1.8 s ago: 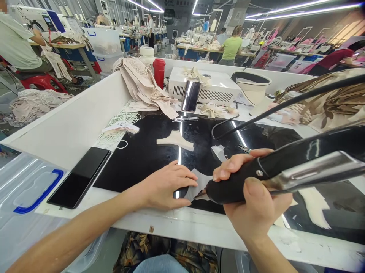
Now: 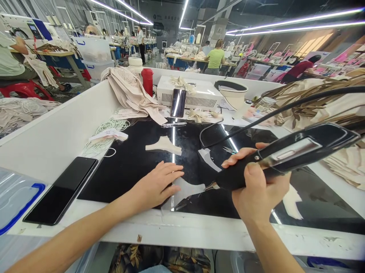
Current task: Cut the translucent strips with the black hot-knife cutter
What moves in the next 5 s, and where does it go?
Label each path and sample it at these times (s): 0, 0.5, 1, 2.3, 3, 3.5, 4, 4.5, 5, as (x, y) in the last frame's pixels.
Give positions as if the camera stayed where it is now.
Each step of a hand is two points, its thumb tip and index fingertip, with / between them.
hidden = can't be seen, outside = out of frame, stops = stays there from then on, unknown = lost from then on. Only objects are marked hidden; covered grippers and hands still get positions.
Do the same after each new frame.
black hot-knife cutter: (282, 155) (307, 141) stops
translucent T-shaped piece: (184, 190) (178, 192) (168, 152) (165, 145) (165, 145) (164, 144) (164, 144) (163, 143) (166, 145)
left hand: (180, 191)/(187, 179) (175, 183)/(177, 185) (165, 153)/(164, 149) (160, 144)/(161, 144) (161, 144)/(161, 144) (162, 143)/(159, 141) (160, 142)/(158, 142) (157, 140)/(160, 140) (161, 145)/(166, 144)
right hand: (244, 157)/(258, 145) (189, 183)/(184, 175) (174, 150)/(174, 153) (169, 146)/(168, 145) (168, 141)/(167, 144) (165, 141)/(169, 143) (168, 143)/(169, 144) (165, 148)/(168, 143) (170, 144)/(167, 144)

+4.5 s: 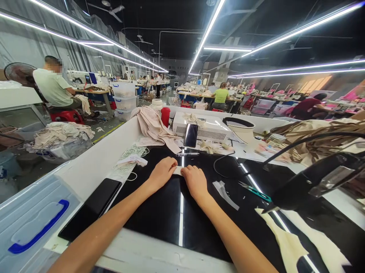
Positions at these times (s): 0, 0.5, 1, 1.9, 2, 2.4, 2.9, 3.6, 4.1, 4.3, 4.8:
translucent T-shaped piece: (178, 171) (181, 173) (181, 174) (186, 175) (187, 176) (190, 178) (180, 171) stops
translucent T-shaped piece: hidden hidden hidden hidden hidden hidden hidden (286, 241) (289, 244) (291, 244) (320, 214)
left hand: (174, 167)/(176, 168) (176, 173)/(181, 172) (174, 172)/(182, 171) (190, 172)/(188, 163) (190, 174)/(189, 164) (192, 175)/(190, 161) (177, 158)/(180, 152) (242, 255)/(251, 261) (267, 256)/(274, 254) (276, 264)/(275, 256) (280, 272)/(276, 263)
right hand: (181, 176)/(183, 171) (185, 173)/(182, 172) (185, 174)/(183, 172) (183, 175)/(184, 173) (185, 173)/(186, 170) (192, 169)/(192, 166) (197, 167)/(190, 163) outside/(297, 261) (302, 266)/(292, 271) (302, 266)/(291, 269) outside

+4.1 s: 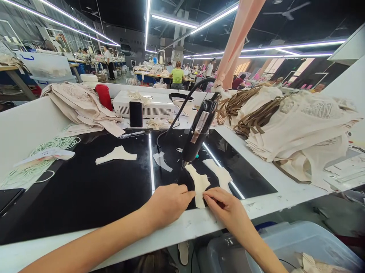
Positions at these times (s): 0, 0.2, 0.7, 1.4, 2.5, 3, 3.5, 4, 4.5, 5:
translucent T-shaped piece: (199, 184) (200, 184) (213, 156) (159, 230) (128, 192) stops
curved translucent strip: (161, 162) (161, 162) (161, 162) (161, 162) (161, 162) (162, 163) (173, 183) (160, 223) (148, 217) (138, 206)
left hand: (187, 199)/(193, 195) (192, 202)/(193, 197) (194, 206)/(194, 201) (174, 204)/(172, 205) (131, 174)/(134, 175) (129, 173)/(133, 174) (128, 173)/(133, 173) (163, 223)/(167, 211) (151, 220)/(148, 221) (122, 209)/(120, 210)
right hand: (205, 196)/(201, 202) (205, 195)/(201, 200) (232, 151)/(232, 155) (180, 202)/(173, 206) (167, 194)/(165, 194) (175, 173)/(173, 173) (184, 190)/(187, 198) (167, 218)/(170, 226) (155, 208)/(159, 217) (162, 191)/(164, 204)

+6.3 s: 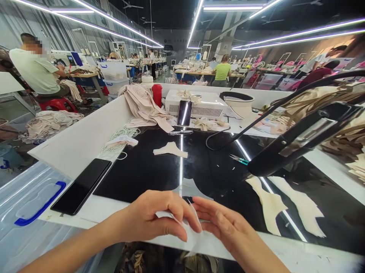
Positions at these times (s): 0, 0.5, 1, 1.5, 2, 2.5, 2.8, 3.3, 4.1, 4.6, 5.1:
black hot-knife cutter: (299, 138) (299, 138) (299, 138) (299, 138) (299, 138) (299, 138) (299, 138) (299, 138) (261, 144) (238, 139) (242, 139)
translucent T-shaped piece: (189, 189) (189, 189) (189, 189) (187, 186) (188, 186) (189, 181) (189, 179) (189, 180) (193, 190) stops
curved translucent strip: (191, 231) (190, 199) (190, 186) (188, 183) (189, 184) (191, 179) (191, 177) (192, 180) (199, 194) stops
left hand: (188, 241)/(174, 230) (190, 195)/(189, 194) (189, 184)/(185, 186) (182, 188)/(179, 195) (183, 188)/(179, 194) (186, 191)/(190, 193) (194, 195)/(194, 192) (196, 197)/(194, 190) (200, 208)/(194, 197) stops
right hand: (215, 206)/(195, 204) (195, 195)/(197, 208) (201, 191)/(198, 193) (199, 193)/(193, 190) (199, 194)/(193, 189) (199, 190)/(193, 189) (200, 189)/(193, 188) (205, 191)/(198, 186) (238, 149)/(256, 131) (210, 146)/(225, 138) (213, 145)/(228, 138)

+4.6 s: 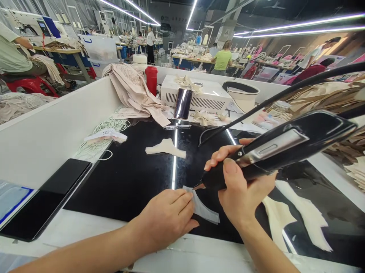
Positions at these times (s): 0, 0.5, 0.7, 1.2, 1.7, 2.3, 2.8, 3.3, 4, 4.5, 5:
black hot-knife cutter: (274, 150) (278, 150) (278, 150) (271, 149) (258, 149) outside outside outside outside outside outside
translucent T-shaped piece: (192, 199) (193, 199) (193, 199) (193, 198) (192, 198) (192, 198) (194, 200) (195, 195) (190, 193) stops
curved translucent strip: (203, 209) (203, 210) (203, 209) (203, 209) (203, 209) (204, 207) (206, 209) (213, 213) stops
left hand: (200, 222)/(194, 206) (199, 223)/(194, 206) (199, 223)/(194, 206) (200, 224)/(192, 206) (201, 224)/(192, 207) (198, 224)/(197, 206) (198, 225)/(197, 207) (213, 235)/(209, 210) (212, 237)/(212, 214) (213, 237)/(213, 215) (214, 237)/(216, 215)
right hand: (223, 154)/(244, 143) (226, 153)/(247, 143) (227, 153)/(247, 143) (221, 153)/(240, 143) (214, 153)/(230, 141) (305, 198)/(322, 175) (284, 194)/(308, 177) (293, 193)/(320, 175) (285, 191)/(308, 175) (280, 189)/(306, 175) (290, 198)/(313, 180)

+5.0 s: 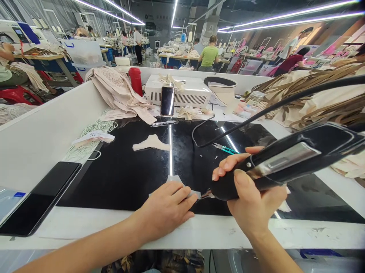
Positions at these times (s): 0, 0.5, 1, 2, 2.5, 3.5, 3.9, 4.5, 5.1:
black hot-knife cutter: (282, 162) (229, 158) (190, 154) (178, 161) (216, 152) (202, 140) (202, 146) (197, 158) (229, 147)
translucent T-shaped piece: (175, 180) (173, 189) (161, 196) (156, 199) (170, 190) (172, 187) (172, 189) (168, 188) (168, 187)
curved translucent strip: (195, 194) (184, 190) hidden hidden hidden hidden hidden hidden hidden
left hand: (195, 214)/(196, 196) (151, 204)/(153, 191) (154, 202)/(153, 194) (143, 193)/(151, 193) (162, 197)/(176, 182) (164, 204)/(173, 179) (165, 208)/(174, 179) (165, 207)/(174, 177) (152, 177)/(154, 182)
right hand: (234, 167)/(250, 151) (193, 168)/(215, 145) (162, 164)/(179, 142) (154, 174)/(167, 154) (195, 154)/(208, 137) (178, 147)/(192, 133) (178, 152)/(191, 137) (171, 166)/(183, 147) (202, 149)/(215, 135)

